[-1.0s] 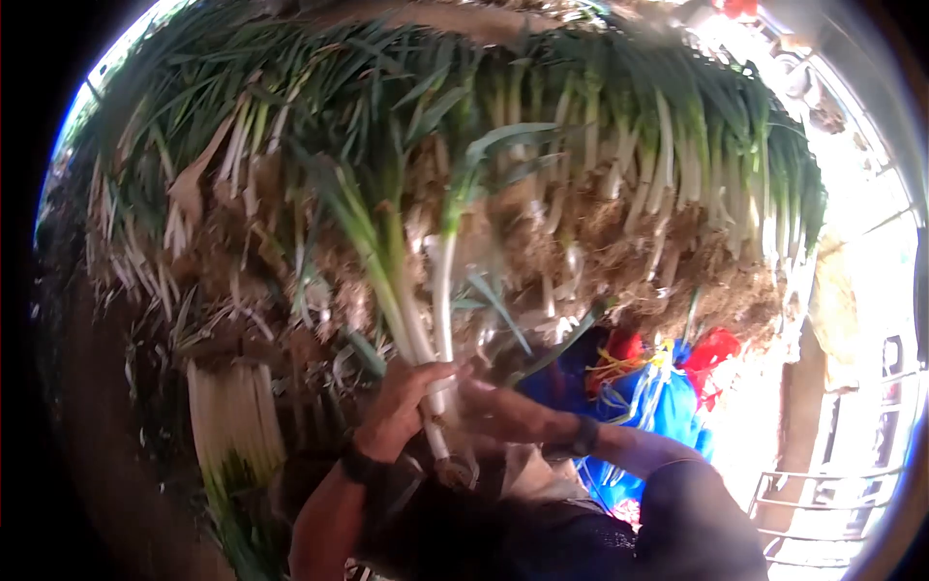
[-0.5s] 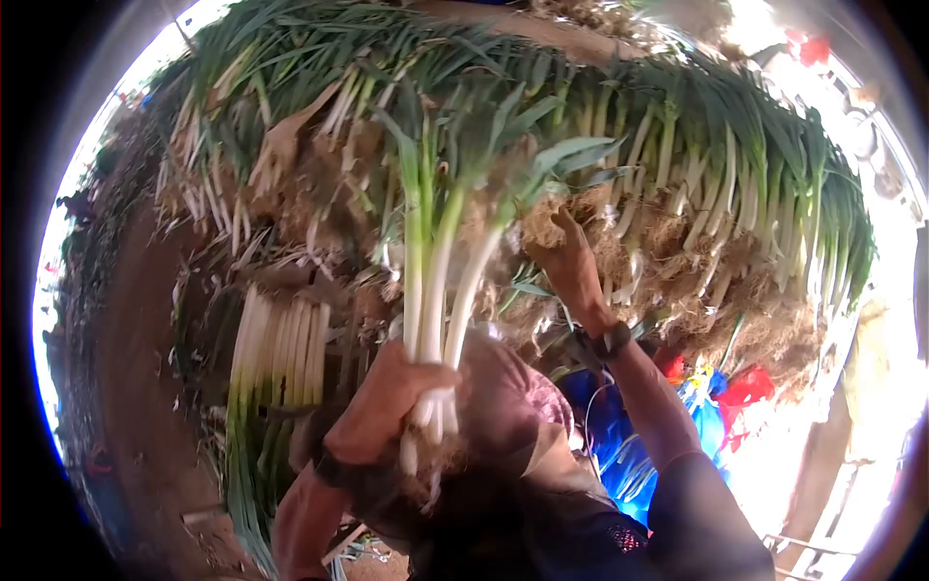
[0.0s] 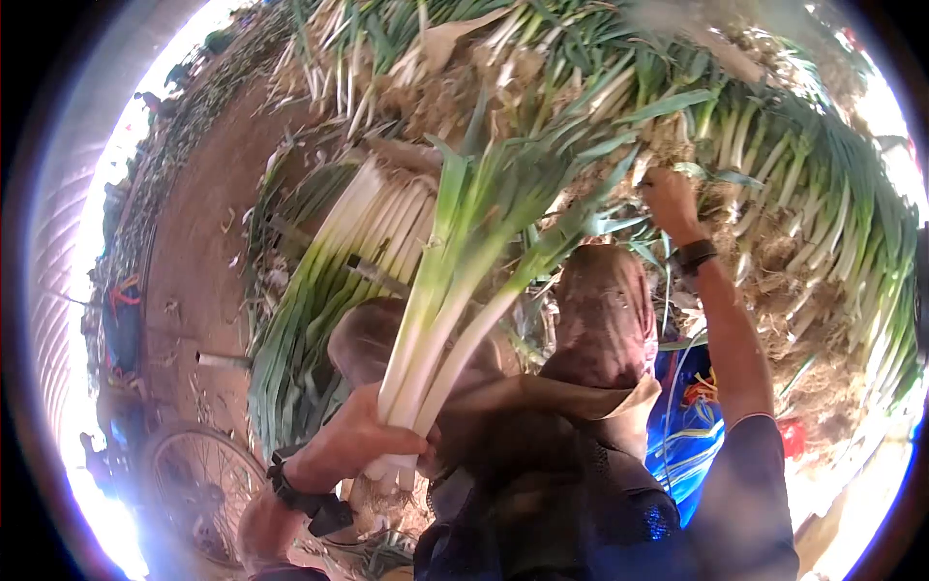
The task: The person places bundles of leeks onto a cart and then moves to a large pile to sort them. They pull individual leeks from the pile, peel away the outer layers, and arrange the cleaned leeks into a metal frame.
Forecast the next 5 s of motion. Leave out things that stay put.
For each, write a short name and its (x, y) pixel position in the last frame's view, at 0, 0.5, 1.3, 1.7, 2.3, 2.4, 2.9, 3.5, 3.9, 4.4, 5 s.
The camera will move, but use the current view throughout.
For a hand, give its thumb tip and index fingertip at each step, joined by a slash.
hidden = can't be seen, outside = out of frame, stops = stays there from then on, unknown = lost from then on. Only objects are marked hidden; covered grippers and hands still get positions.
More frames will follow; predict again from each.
bunch of peeled leeks: (462, 283) (447, 349) (444, 378) (441, 377) (451, 373) (445, 378) (432, 381) (509, 170) (558, 176) (533, 223) (529, 226)
left hand: (425, 440)/(436, 410) (427, 495)/(428, 463) (422, 513)/(428, 492) (422, 507)/(430, 487) (438, 504)/(442, 479) (435, 500)/(444, 475) (429, 441)/(430, 425) (490, 269)/(464, 250) (486, 390)/(485, 370) (524, 237)/(516, 206) (506, 240)/(524, 217)
right hand: (646, 179)/(644, 180) (517, 223)/(516, 225) (480, 282)/(474, 267) (483, 295)/(482, 274) (524, 226)/(524, 218) (520, 201)/(508, 169) (433, 418)/(387, 396) (442, 177)/(442, 140) (526, 160)/(518, 113) (498, 200)/(482, 153) (492, 194)/(465, 174)

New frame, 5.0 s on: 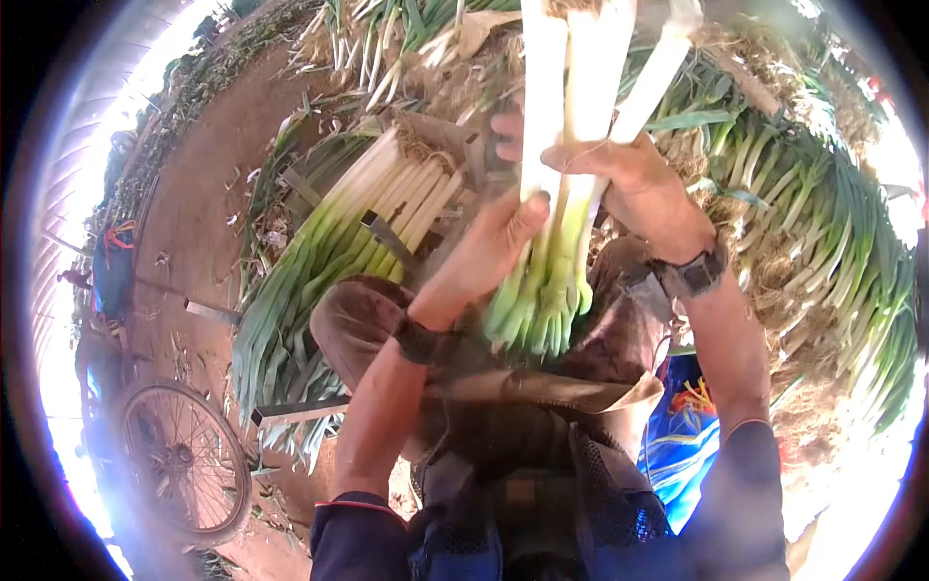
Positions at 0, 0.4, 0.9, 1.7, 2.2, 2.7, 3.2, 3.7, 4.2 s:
bunch of peeled leeks: (563, 196) (522, 137) (202, 89) (193, 295) (370, 192) (380, 185) stops
left hand: (548, 199)/(557, 189) (592, 201)/(501, 121) (225, 38)/(206, 9) (194, 327)/(188, 289) (360, 234)/(352, 195) (314, 240)/(320, 218) (362, 199)/(364, 170) (370, 208)/(380, 178) (268, 259)/(283, 224)
right hand: (553, 144)/(522, 128) (478, 70)/(490, 37) outside (666, 198)/(658, 195) (677, 330)/(666, 319) (779, 249)/(778, 253) (795, 240)/(813, 246) (819, 264)/(818, 257) (805, 267)/(798, 258)

